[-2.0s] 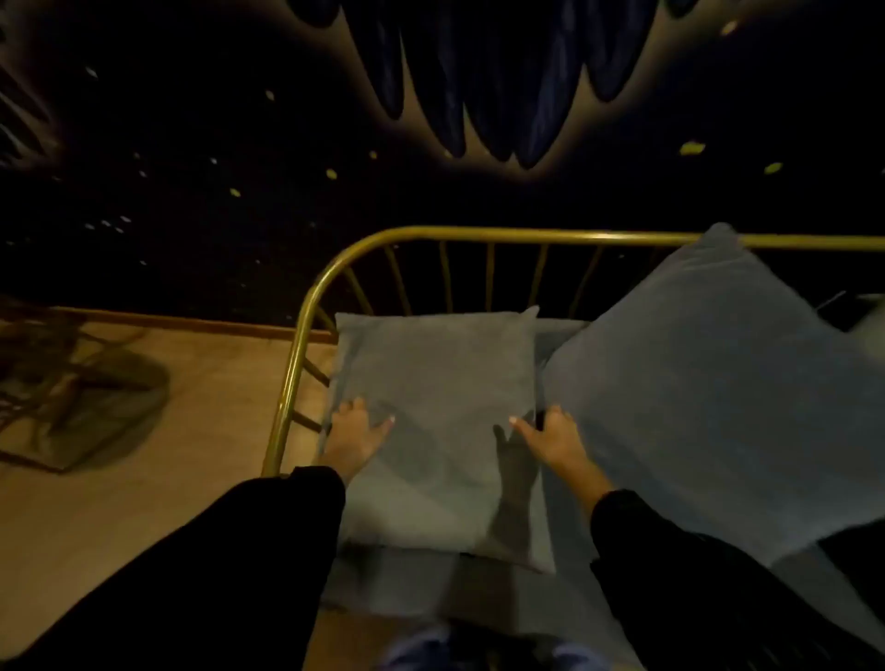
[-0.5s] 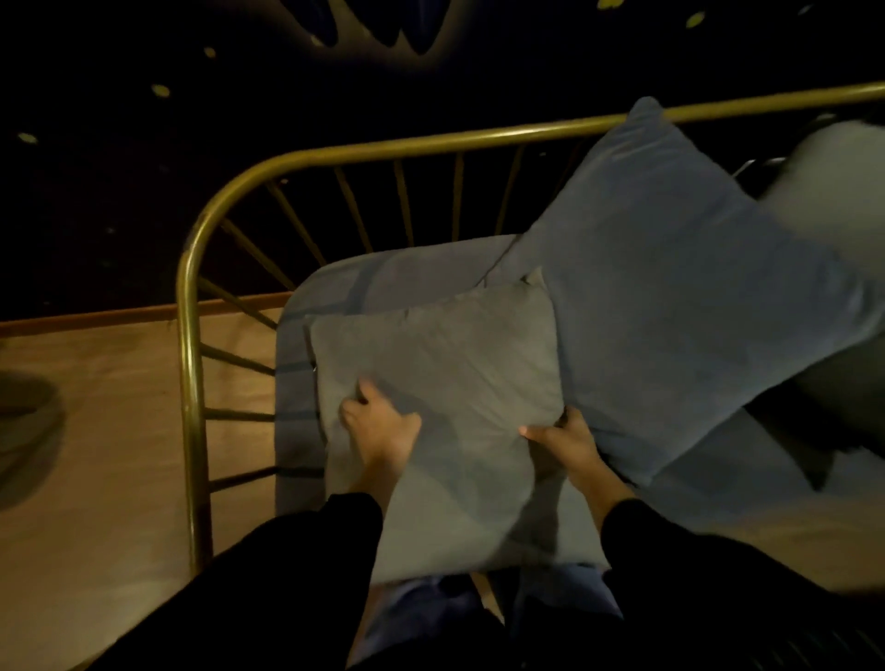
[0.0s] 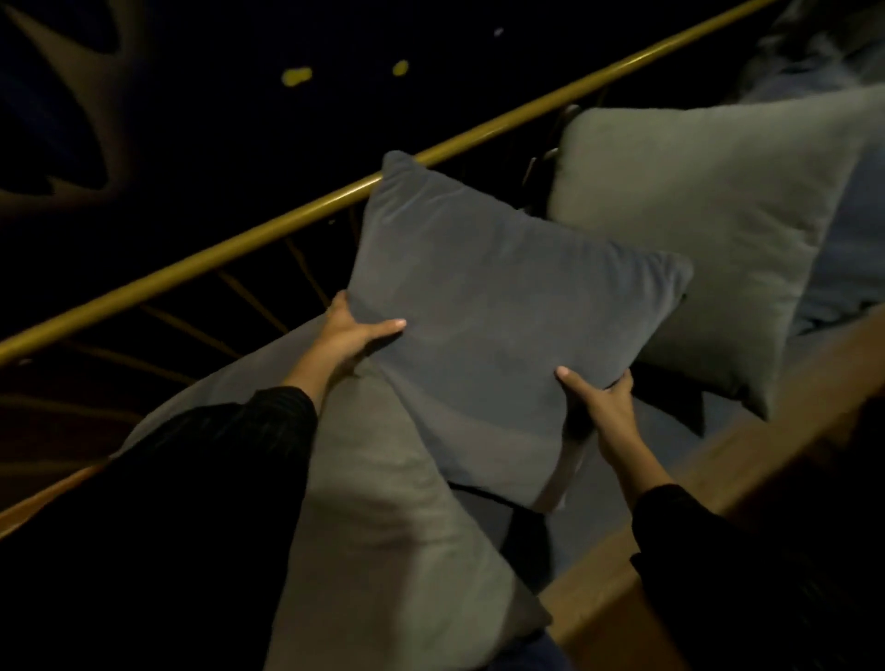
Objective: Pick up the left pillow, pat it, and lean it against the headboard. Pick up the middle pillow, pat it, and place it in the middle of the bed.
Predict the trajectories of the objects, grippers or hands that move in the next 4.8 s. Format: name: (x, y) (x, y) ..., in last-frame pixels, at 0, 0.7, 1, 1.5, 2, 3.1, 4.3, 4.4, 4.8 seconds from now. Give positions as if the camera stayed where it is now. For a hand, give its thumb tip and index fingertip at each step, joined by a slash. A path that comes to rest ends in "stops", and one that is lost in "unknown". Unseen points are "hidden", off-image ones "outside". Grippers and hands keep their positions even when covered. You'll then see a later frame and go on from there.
large blue pillow: (498, 325) (500, 268) (323, 157) (86, 354) (155, 346) (305, 295) stops
small light gray pillow: (712, 228) (712, 228) (712, 228) (712, 228) (712, 228) (712, 228) (688, 310) (656, 350) (623, 366)
left hand: (410, 319)/(361, 293) (390, 309)/(331, 270) (193, 266)/(101, 225) (19, 461)/outside (98, 435)/(37, 438) (602, 242)/(557, 240) (629, 287)/(574, 297) (606, 335)/(553, 348) (590, 363)/(537, 375)
right hand: (560, 370)/(613, 356) (563, 341)/(636, 294) (460, 239)/(544, 150) (250, 330)/(300, 239) (296, 339)/(338, 282) (747, 229)/(829, 236) (742, 283)/(738, 251) (720, 309)/(719, 273) (702, 316)/(704, 278)

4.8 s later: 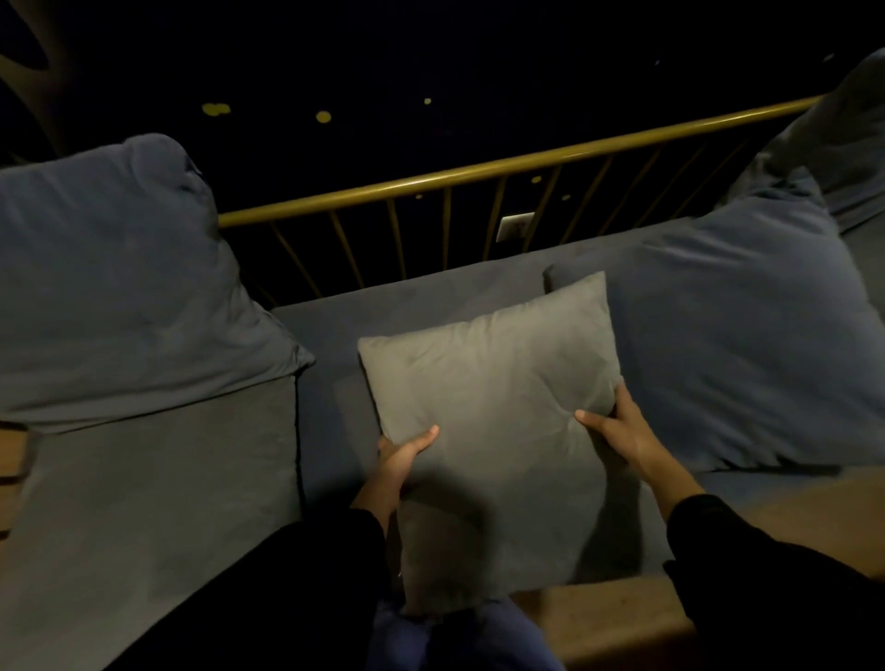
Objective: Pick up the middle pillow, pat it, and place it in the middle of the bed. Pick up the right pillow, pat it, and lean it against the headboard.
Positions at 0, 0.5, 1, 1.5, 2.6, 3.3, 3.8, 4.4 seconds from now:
small light gray pillow: (505, 443) (512, 453) (512, 453) (512, 453) (512, 453) (506, 439) (523, 473) (529, 438)
large blue pillow: (733, 332) (733, 332) (733, 332) (749, 333) (593, 75) (490, 194) (490, 194) (498, 214)
left hand: (441, 427)/(411, 423) (464, 388)/(448, 364) (726, 277)/(678, 247) (757, 268)/(705, 241) (489, 135)/(410, 94) (446, 336)/(383, 348) (465, 426)/(423, 425) (437, 289)/(364, 283)
right hand: (576, 417)/(603, 379) (656, 430)/(663, 435) (750, 398)/(761, 414) (760, 392)/(739, 425) (670, 185)/(712, 126) (565, 313)/(585, 292) (593, 422)/(614, 401) (578, 281)/(609, 252)

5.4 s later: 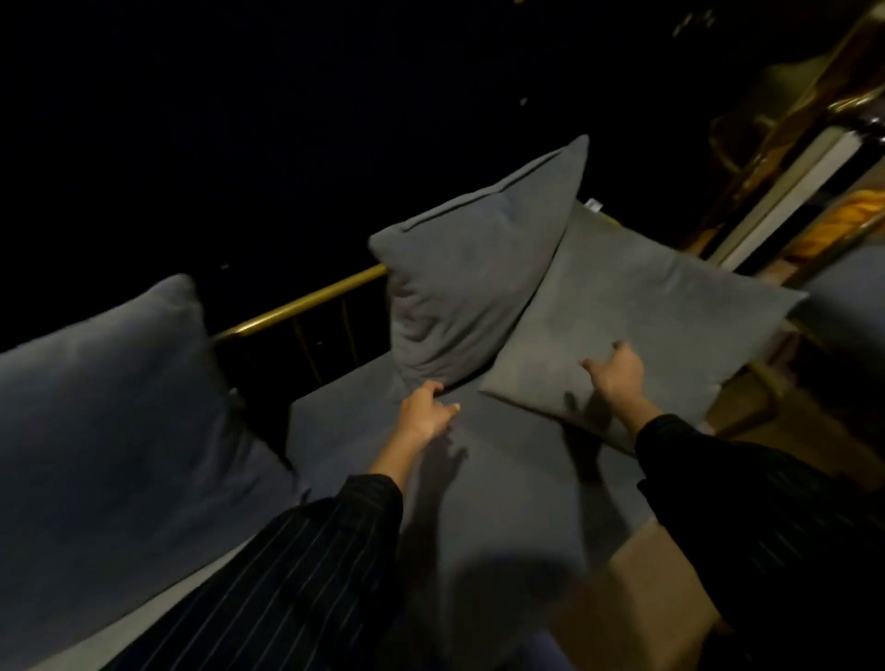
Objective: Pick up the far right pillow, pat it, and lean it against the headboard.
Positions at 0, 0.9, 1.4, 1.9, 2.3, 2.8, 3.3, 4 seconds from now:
small gray pillow with tag: (636, 325) (644, 318) (649, 386) (562, 462) (554, 445) (554, 462) stops
left hand: (457, 409)/(440, 393) (605, 301)/(550, 304) (602, 391)/(535, 389) (518, 470)/(470, 492) (515, 440)/(477, 470) (467, 339)/(403, 364) (439, 301)/(390, 307) (465, 339)/(428, 364)
right hand: (580, 361)/(614, 352) (675, 358)/(710, 360) (711, 397)/(704, 380) (619, 404)/(612, 389) (603, 377)/(592, 376) (556, 310)/(559, 292) (538, 279)/(544, 252) (541, 334)/(539, 330)

